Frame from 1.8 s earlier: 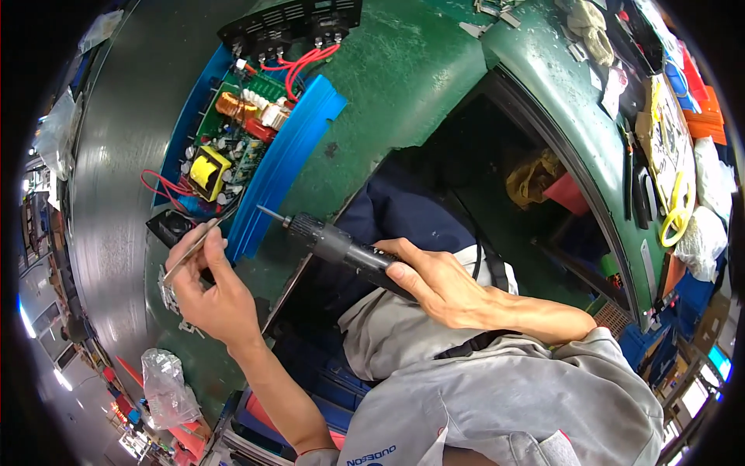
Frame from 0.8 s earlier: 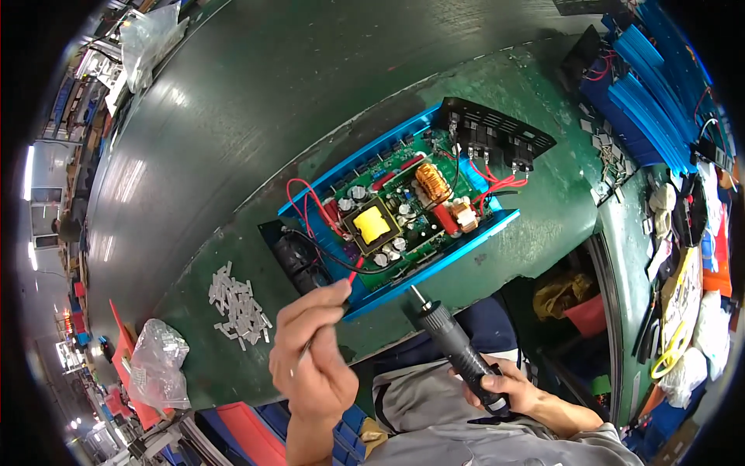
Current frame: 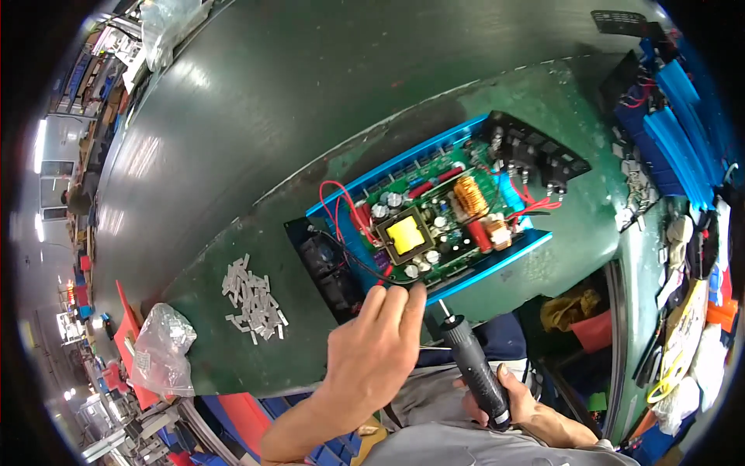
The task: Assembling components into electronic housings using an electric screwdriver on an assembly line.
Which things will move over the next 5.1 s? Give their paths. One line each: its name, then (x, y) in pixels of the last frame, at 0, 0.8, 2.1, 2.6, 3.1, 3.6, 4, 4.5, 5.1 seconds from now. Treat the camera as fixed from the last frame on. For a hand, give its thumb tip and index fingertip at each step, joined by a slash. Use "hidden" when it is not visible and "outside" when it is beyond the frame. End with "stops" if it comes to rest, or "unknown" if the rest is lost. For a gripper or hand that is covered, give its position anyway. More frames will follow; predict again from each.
blue housing with circuit board: (433, 221) (463, 204) (463, 190) stops
black electric screwdriver: (475, 367) (608, 222) (595, 212) stops
metal tweezers: (428, 347) (391, 183) hidden hidden hidden hidden hidden hidden hidden
left hand: (399, 326)/(408, 293) (394, 186)/(379, 235) (248, 311)/(251, 309) unknown
right hand: (504, 365)/(451, 384) (615, 271)/(626, 245) (528, 229)/(534, 200) (524, 219)/(531, 188) (519, 205)/(524, 176) (540, 248)/(563, 209) (451, 335)/(437, 310) (502, 288)/(495, 277) (485, 283)/(483, 271)

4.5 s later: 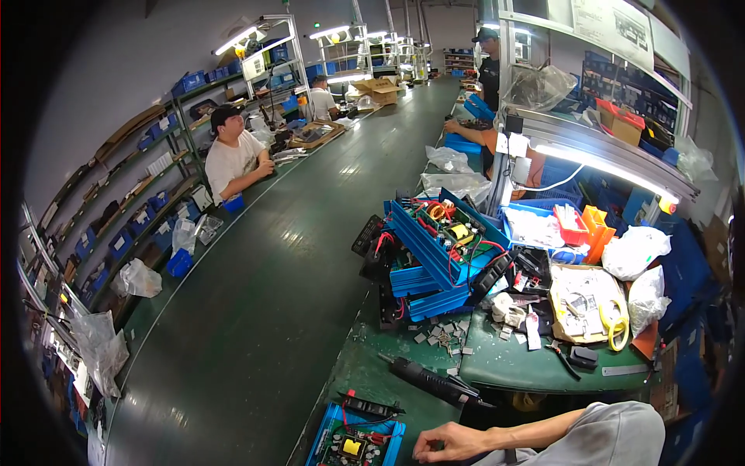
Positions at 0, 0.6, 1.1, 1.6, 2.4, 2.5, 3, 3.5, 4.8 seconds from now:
metal tweezers: hidden hidden hidden hidden hidden hidden (382, 465) outside hidden
right hand: (418, 459)/(414, 456) (409, 463)/(405, 459) (408, 463)/(404, 460) (406, 462)/(402, 458) (407, 456)/(397, 454) (406, 458)/(395, 455) (408, 459)/(396, 457) (397, 461)/(386, 462) (404, 448)/(392, 440)

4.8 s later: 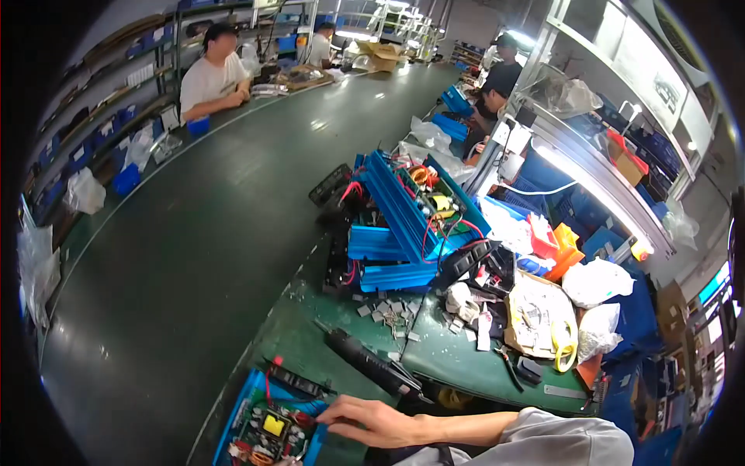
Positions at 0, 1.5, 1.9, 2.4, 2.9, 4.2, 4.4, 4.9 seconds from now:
black electric screwdriver: (371, 365) (372, 358) (370, 358) (392, 399) (385, 431) (383, 454) (388, 450) (385, 448)
left hand: outside/(283, 465) (294, 452)/(291, 451) (292, 452)/(288, 451) (290, 456)/(285, 455) (282, 460)/(275, 462) (287, 457)/(282, 454) (287, 454)/(283, 453) (292, 457)/(288, 455)
right hand: (334, 431)/(322, 419) (380, 373)/(377, 351) (377, 382)/(373, 348) (396, 430)/(401, 395) (391, 456)/(389, 436) outside/(385, 457) outside/(389, 457) outside/(392, 458)

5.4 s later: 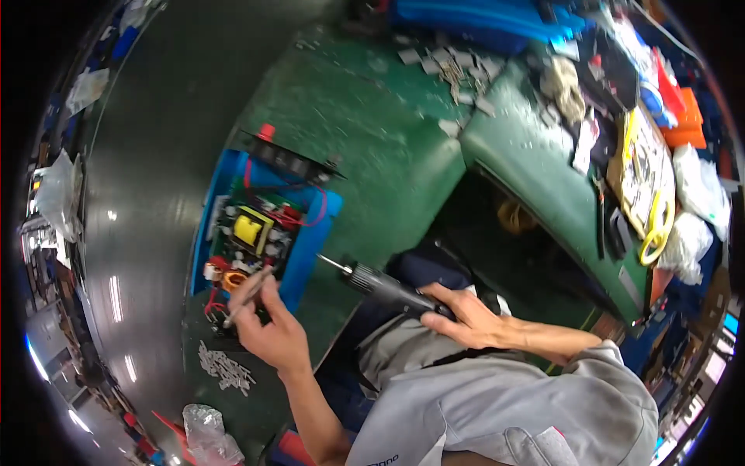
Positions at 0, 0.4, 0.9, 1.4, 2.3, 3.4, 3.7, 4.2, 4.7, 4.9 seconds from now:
black electric screwdriver: (396, 292) (390, 299) (396, 295) (388, 295) (401, 293) (398, 294) (396, 294) (412, 282) (404, 176) (375, 142)
metal tweezers: (247, 297) (238, 296) (248, 297) (232, 297) (272, 289) (324, 275) (329, 284) hidden hidden hidden
left hand: (260, 281)/(256, 280) (248, 284)/(239, 279) (259, 282)/(250, 277) (245, 278)/(235, 274) (276, 278)/(269, 274) (309, 286)/(296, 260) (307, 287)/(296, 260) (287, 288)/(280, 280) (234, 379)/(225, 382) (234, 371)/(230, 374)
right hand: (422, 320)/(417, 295) (421, 310)/(407, 298) (429, 304)/(413, 297) (420, 306)/(406, 300) (433, 276)/(411, 317) (438, 299)/(438, 319) (441, 283)/(432, 314) (436, 277)/(429, 298) (406, 223)/(418, 168) (388, 181)/(396, 137)

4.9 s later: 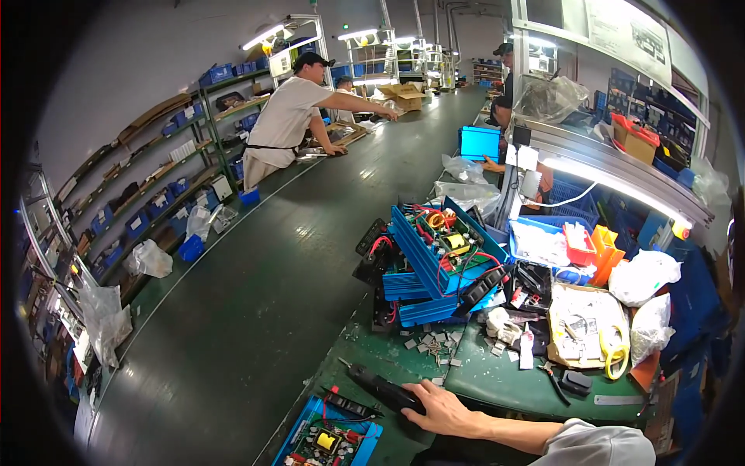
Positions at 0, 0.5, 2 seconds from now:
black electric screwdriver: (393, 394) (373, 391) (373, 391)
right hand: (403, 413)/(404, 389) (393, 437)/(386, 424) outside/(368, 462)

